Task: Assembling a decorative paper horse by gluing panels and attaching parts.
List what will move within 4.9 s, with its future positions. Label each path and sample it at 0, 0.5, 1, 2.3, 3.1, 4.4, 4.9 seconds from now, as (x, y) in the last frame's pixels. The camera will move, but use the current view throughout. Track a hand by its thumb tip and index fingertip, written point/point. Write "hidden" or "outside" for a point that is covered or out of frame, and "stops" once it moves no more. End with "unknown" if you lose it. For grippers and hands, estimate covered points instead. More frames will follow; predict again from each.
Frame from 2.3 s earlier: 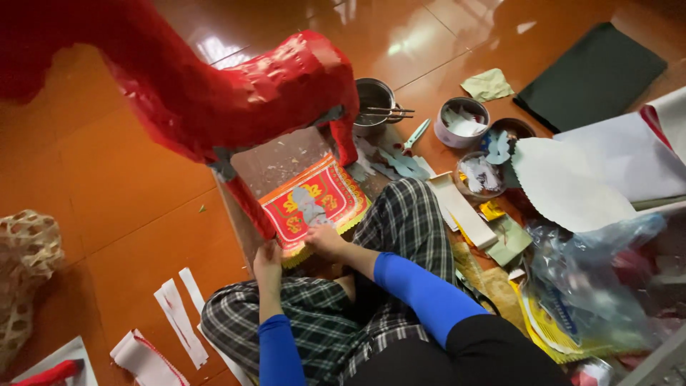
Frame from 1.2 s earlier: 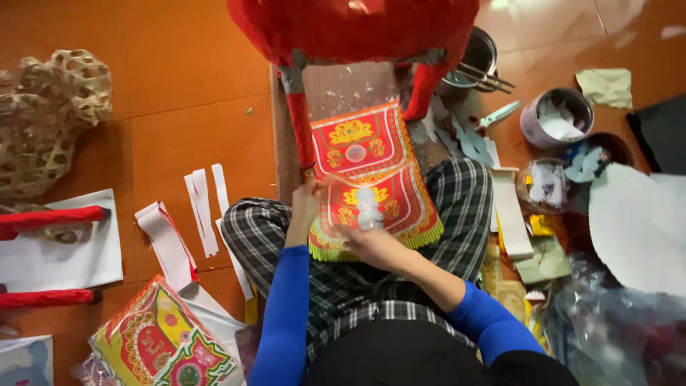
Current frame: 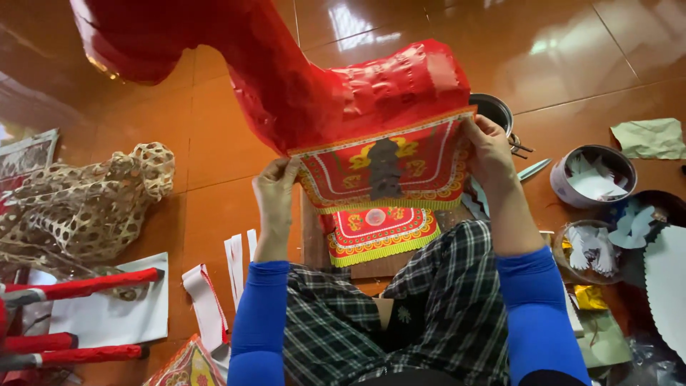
red fringed decorative panel with grey cutout: (384, 166) (383, 153) (384, 148) (389, 138) (383, 139) (368, 154) (368, 154)
left hand: (297, 160)/(297, 163) (301, 153)/(296, 163) (302, 151)/(291, 158) (407, 84)/(382, 73) (399, 85)/(378, 73) (256, 148)/(219, 135) (307, 143)/(231, 109)
right hand: (462, 116)/(460, 123) (458, 104)/(463, 116) (451, 103)/(460, 112) (457, 102)/(457, 114) (436, 123)/(439, 99) (391, 235)/(394, 234) (391, 235)/(398, 240)

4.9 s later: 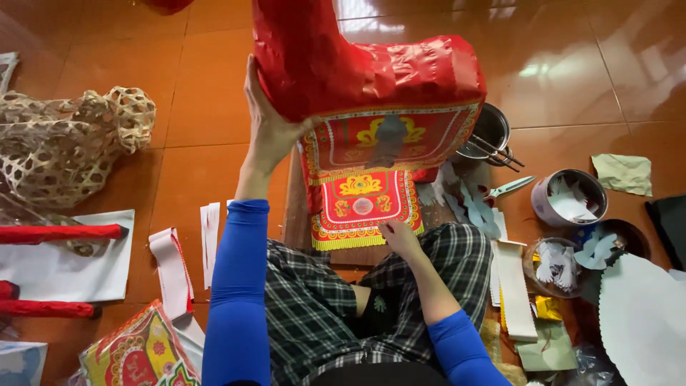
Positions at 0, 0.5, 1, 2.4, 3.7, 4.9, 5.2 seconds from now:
red fringed decorative panel with grey cutout: (389, 136) (389, 136) (393, 136) (397, 152) stops
long white paper strip: (211, 241) (211, 241) (211, 241) hidden (209, 240) (207, 245) (224, 234)
left hand: (322, 116)/(252, 61) (321, 113)/(250, 62) (312, 116)/(256, 58) (245, 177)/(228, 156) (239, 243)/(231, 234) (247, 226)/(239, 228) (226, 205)/(225, 202)
right hand: (380, 227)/(385, 233) (329, 146)/(326, 114) (339, 145)/(333, 114) (382, 241)/(382, 235) (372, 253)/(374, 249) (364, 259)/(370, 257) (369, 259)/(373, 256)

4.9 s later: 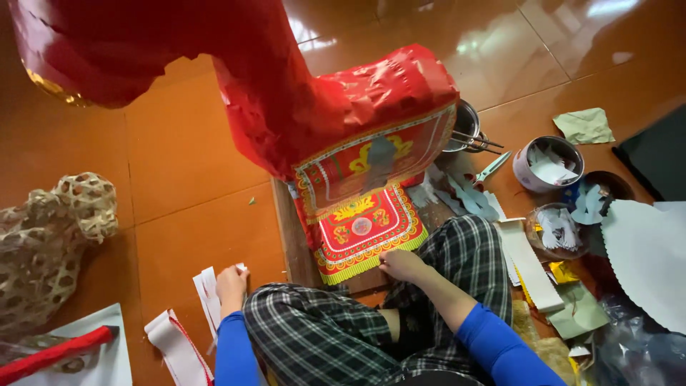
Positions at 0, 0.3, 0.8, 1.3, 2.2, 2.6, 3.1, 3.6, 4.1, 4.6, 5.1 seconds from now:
long white paper strip: (211, 300) (229, 283) (248, 196) (255, 161) (275, 74) (274, 72) (270, 106) stops
left hand: (249, 268)/(242, 273) (224, 252)/(223, 250) (213, 142)/(208, 141) unknown
right hand: (379, 268)/(383, 264) (383, 267)/(385, 263) (387, 260)/(387, 254) (392, 258)/(391, 251) (393, 260)/(391, 253) (394, 263)/(393, 256) (389, 264)/(389, 259) stops

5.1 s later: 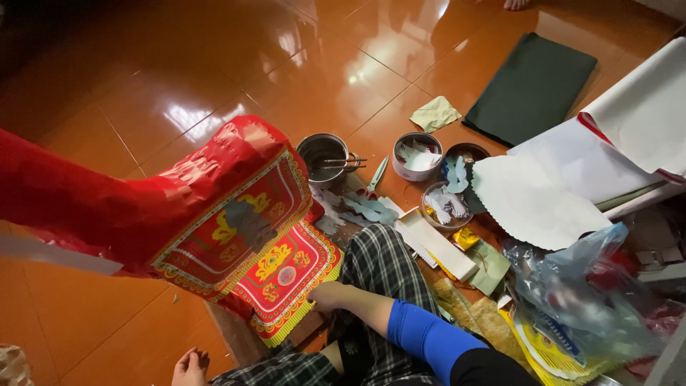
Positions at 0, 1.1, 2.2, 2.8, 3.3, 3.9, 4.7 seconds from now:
left hand: (186, 343)/(191, 342) (184, 345)/(189, 344) (183, 344)/(185, 342) (182, 346)/(185, 345) (182, 345)/(185, 343) (182, 343)/(185, 341) (200, 322)/(201, 318)

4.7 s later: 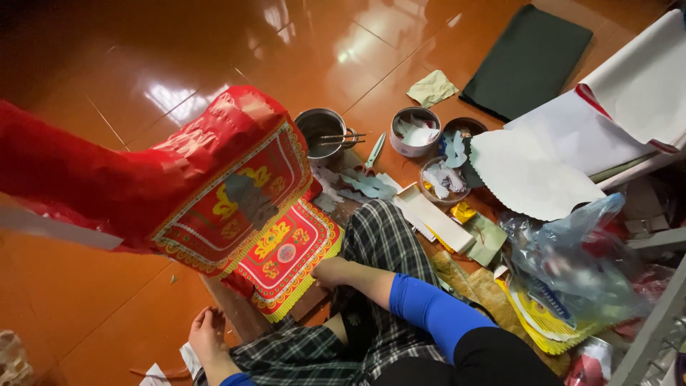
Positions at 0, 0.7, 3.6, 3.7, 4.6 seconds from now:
right hand: (319, 286)/(322, 282) (319, 276)/(319, 276) (310, 288)/(309, 279) (308, 290)/(301, 284) (418, 199)/(418, 195)

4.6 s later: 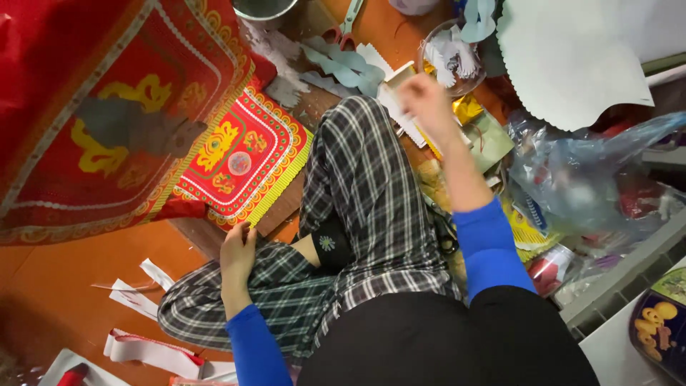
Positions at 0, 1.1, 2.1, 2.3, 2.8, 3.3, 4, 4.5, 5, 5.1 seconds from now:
small white serrated paper cutout: hidden hidden (281, 173) (297, 54) (284, 30) (273, 9) (201, 209) (62, 276) hidden hidden
left hand: (253, 232)/(248, 225) (266, 203)/(263, 196) (267, 191)/(268, 188) (268, 194)/(263, 185) (297, 189)/(268, 169) (298, 191)/(284, 179) (193, 227)/(183, 235) (58, 277)/(52, 288) unknown

